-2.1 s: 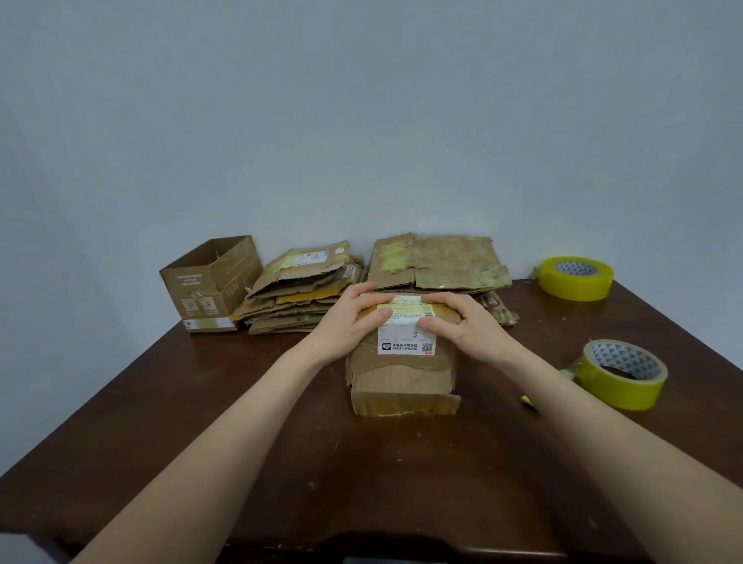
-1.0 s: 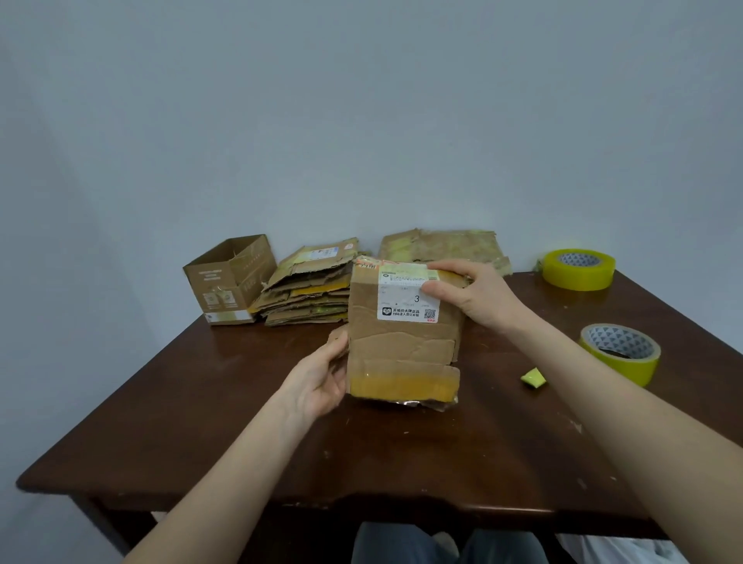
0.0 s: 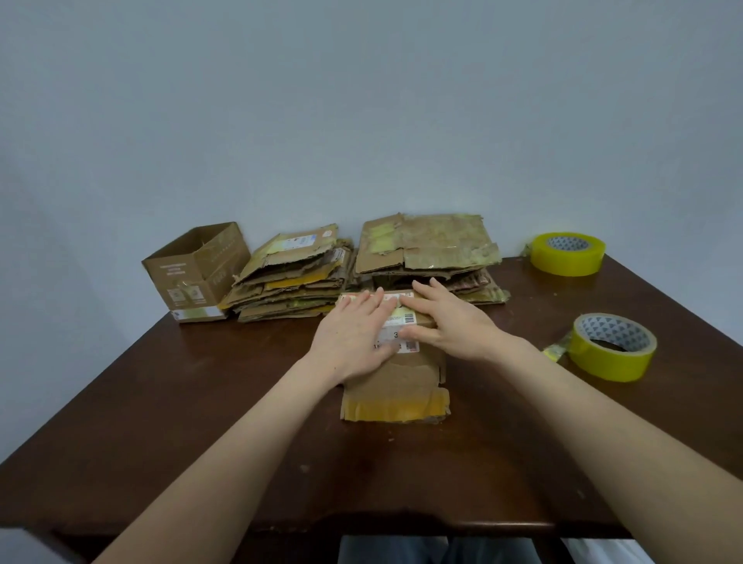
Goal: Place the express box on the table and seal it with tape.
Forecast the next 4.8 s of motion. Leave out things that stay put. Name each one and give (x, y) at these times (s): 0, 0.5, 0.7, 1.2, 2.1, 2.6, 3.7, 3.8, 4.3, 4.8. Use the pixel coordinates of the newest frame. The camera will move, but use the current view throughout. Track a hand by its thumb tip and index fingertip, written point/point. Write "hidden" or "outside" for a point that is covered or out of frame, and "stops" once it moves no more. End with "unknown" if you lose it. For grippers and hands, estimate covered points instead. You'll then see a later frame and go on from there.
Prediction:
small cardboard box with white label and yellow-taped flap: (395, 358) (403, 359) (411, 356) (415, 357) (414, 349) (406, 341) stops
thin yellow tape roll: (612, 347) (612, 347) (612, 347) (587, 311) (521, 278) (433, 235) (400, 236) (405, 233) (428, 260) (412, 279)
yellow utility knife: (550, 354) (550, 354) (550, 354) (571, 357) (493, 290) (379, 229) hidden hidden hidden (260, 395)
left hand: (402, 334)/(397, 285) (411, 333)/(408, 287) (412, 334)/(413, 288) (410, 336)/(403, 288) (418, 293)/(406, 268) (363, 240)/(376, 246) (360, 211)/(361, 226) (360, 215)/(362, 233) (329, 273)/(333, 281) (331, 306)/(326, 293)
right hand: (396, 328)/(396, 288) (405, 330)/(411, 292) (497, 303)/(498, 285) (595, 302)/(587, 296) (532, 253)/(522, 263) (436, 211)/(427, 222) (401, 245)/(414, 210) (400, 226)/(412, 200) (399, 238)/(404, 224) (379, 261)/(379, 244)

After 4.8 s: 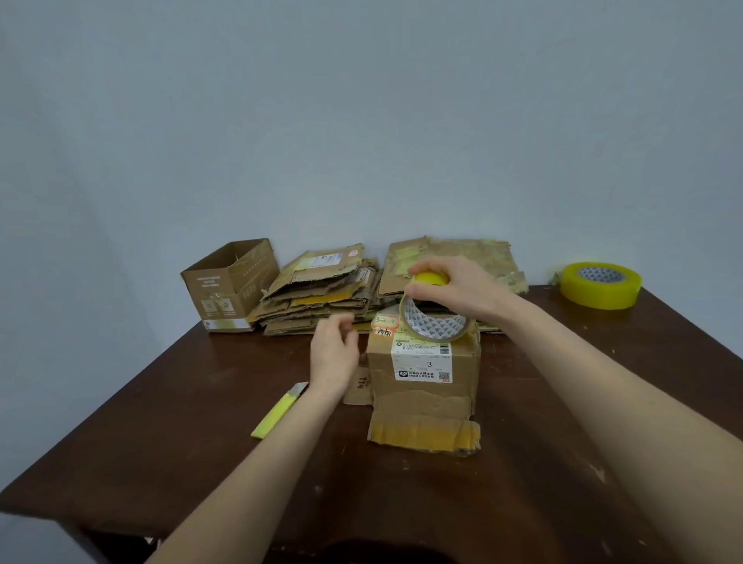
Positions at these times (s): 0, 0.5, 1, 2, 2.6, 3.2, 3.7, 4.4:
small cardboard box with white label and yellow-taped flap: (424, 377) (433, 385) (435, 383) (437, 382) (427, 381) (428, 377) (416, 364) (399, 353)
thin yellow tape roll: (435, 307) (441, 307) (488, 312) (509, 317) (503, 329) (532, 373) (527, 386) (489, 376)
yellow utility knife: (279, 410) (279, 410) (279, 410) (279, 410) (279, 410) (279, 410) (279, 410) (289, 399)
left hand: (353, 327)/(349, 314) (431, 361)/(413, 303) (428, 359)/(427, 317) (439, 364)/(438, 321) (481, 364)/(461, 310) (475, 370)/(477, 330) (457, 360)/(461, 329) (295, 389)/(285, 374)
right hand: (403, 287)/(404, 270) (434, 295)/(442, 277) (458, 289)/(455, 278) (511, 295)/(513, 273) (510, 319)/(510, 296) (527, 374)/(520, 339) (517, 360)/(518, 364) (479, 348)/(485, 358)

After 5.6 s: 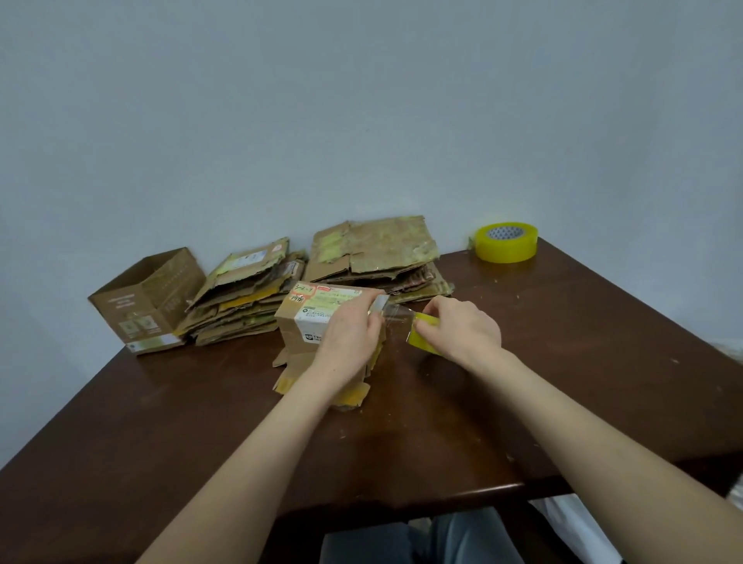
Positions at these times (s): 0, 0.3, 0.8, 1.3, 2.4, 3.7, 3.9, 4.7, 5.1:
thin yellow tape roll: (430, 334) (443, 335) (427, 334) (436, 333) (435, 332) (503, 304) (514, 293) (528, 301) (532, 293)
yellow utility knife: (375, 309) (355, 284) (373, 279) (379, 286) (388, 317) (430, 367) (436, 375) stops
left hand: (376, 306)/(382, 286) (357, 279)/(358, 253) (372, 271)/(367, 248) (376, 295)/(386, 285) (389, 313)/(393, 300) (451, 343)/(444, 325) (492, 274)/(486, 249) (485, 262)/(476, 239) (498, 272)/(501, 271)
right hand: (421, 314)/(423, 309) (423, 306)/(427, 315) (413, 307)/(421, 321) (419, 313)/(426, 318) (427, 302)/(425, 308) (494, 265)/(490, 272) (502, 260)/(500, 265) (515, 275)/(509, 270) (515, 267)/(511, 263)

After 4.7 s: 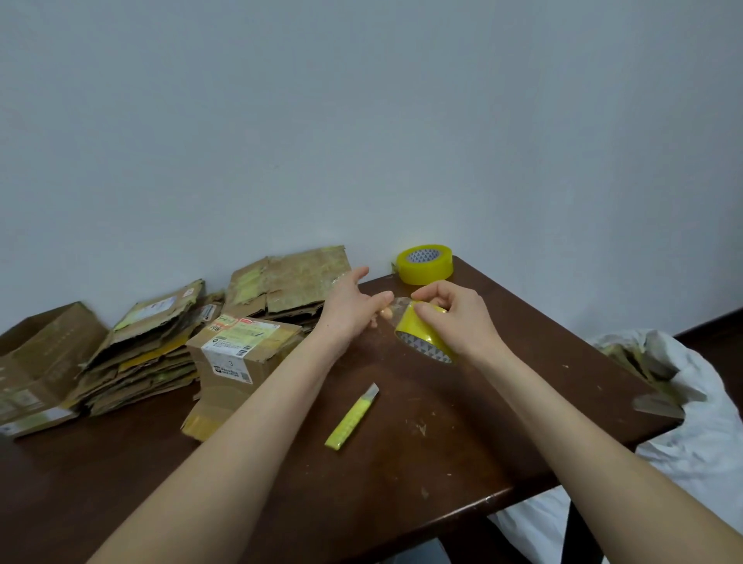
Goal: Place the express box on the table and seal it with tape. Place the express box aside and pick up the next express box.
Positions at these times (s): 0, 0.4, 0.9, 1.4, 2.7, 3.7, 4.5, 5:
small cardboard box with white label and yellow-taped flap: (241, 365) (241, 365) (241, 365) (246, 386) outside outside stops
cardboard box with barcode label and red-edged sticker: (146, 316) (146, 316) (146, 316) (146, 316) (146, 316) (144, 325) (209, 393) (216, 389)
thin yellow tape roll: (426, 331) (427, 323) (434, 343) (456, 364) stops
left hand: (390, 294)/(381, 271) (402, 302)/(404, 302) (332, 272)/(331, 268) (230, 330)/(214, 331) outside (129, 338)/(135, 338) (167, 396)/(121, 362) (170, 371)/(162, 359)
right hand: (417, 304)/(411, 301) (416, 297)/(412, 293) (423, 325)/(420, 316) (235, 358)/(278, 323) (24, 474)/(42, 443) (180, 298)/(192, 301) (221, 396)/(241, 338) (240, 379)/(249, 339)

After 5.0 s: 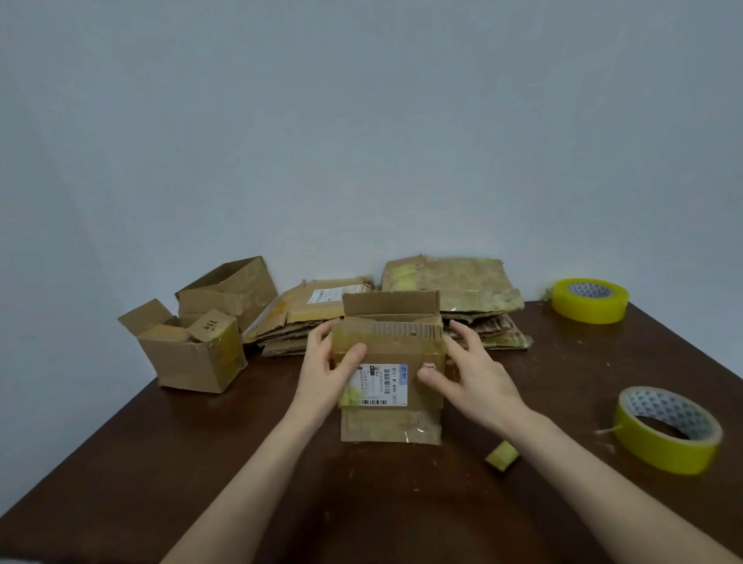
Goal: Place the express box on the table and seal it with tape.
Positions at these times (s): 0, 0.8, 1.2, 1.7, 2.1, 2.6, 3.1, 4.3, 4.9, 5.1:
cardboard box with barcode label and red-edged sticker: (391, 370) (413, 375) (424, 382) (418, 393) (445, 400) (446, 397) (438, 399) (444, 403) (459, 409) (440, 407)
thin yellow tape roll: (666, 429) (666, 429) (666, 429) (666, 429) (666, 429) (626, 420) (460, 332) (452, 338) (459, 330) (436, 330)
left hand: (373, 343)/(361, 330) (394, 335)/(384, 311) (417, 371)/(395, 321) (429, 380)/(411, 330) (451, 379)/(447, 339) (449, 383)/(453, 344) (441, 360)/(405, 315) (379, 354)/(384, 376) (448, 375)/(423, 313) (422, 380)/(411, 332)
right hand: (421, 368)/(427, 332) (418, 353)/(423, 310) (427, 361)/(437, 322) (421, 368)/(426, 338) (458, 347)/(464, 326) (639, 418)/(621, 405) (453, 291)/(458, 305) (414, 326)/(416, 297) (429, 318)/(445, 290) (420, 323)/(433, 291)

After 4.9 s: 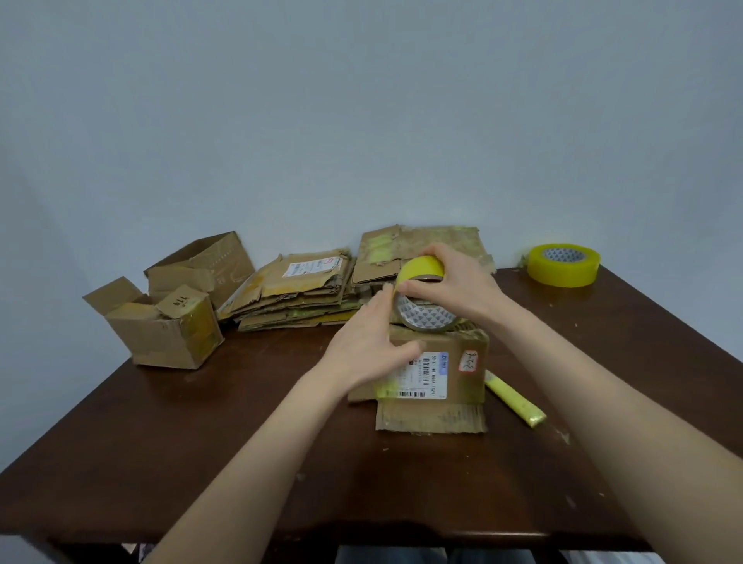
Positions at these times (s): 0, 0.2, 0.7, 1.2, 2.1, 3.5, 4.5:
cardboard box with barcode label and red-edged sticker: (427, 371) (410, 370) (406, 363) (409, 361) (368, 353) (369, 353) (355, 348)
thin yellow tape roll: (425, 294) (403, 295) (404, 294) (443, 297) (422, 290) (457, 328) (437, 342)
left hand: (416, 338)/(393, 279) (392, 346)/(382, 299) (395, 345)/(384, 294) (396, 345)/(383, 295) (376, 342)/(367, 293) (368, 335)/(371, 302) (403, 330)/(410, 322)
right hand: (395, 284)/(413, 256) (387, 289)/(401, 257) (390, 283)/(408, 254) (411, 278)/(424, 257) (400, 269)/(407, 252) (443, 310)/(444, 295) (494, 400)/(515, 378)

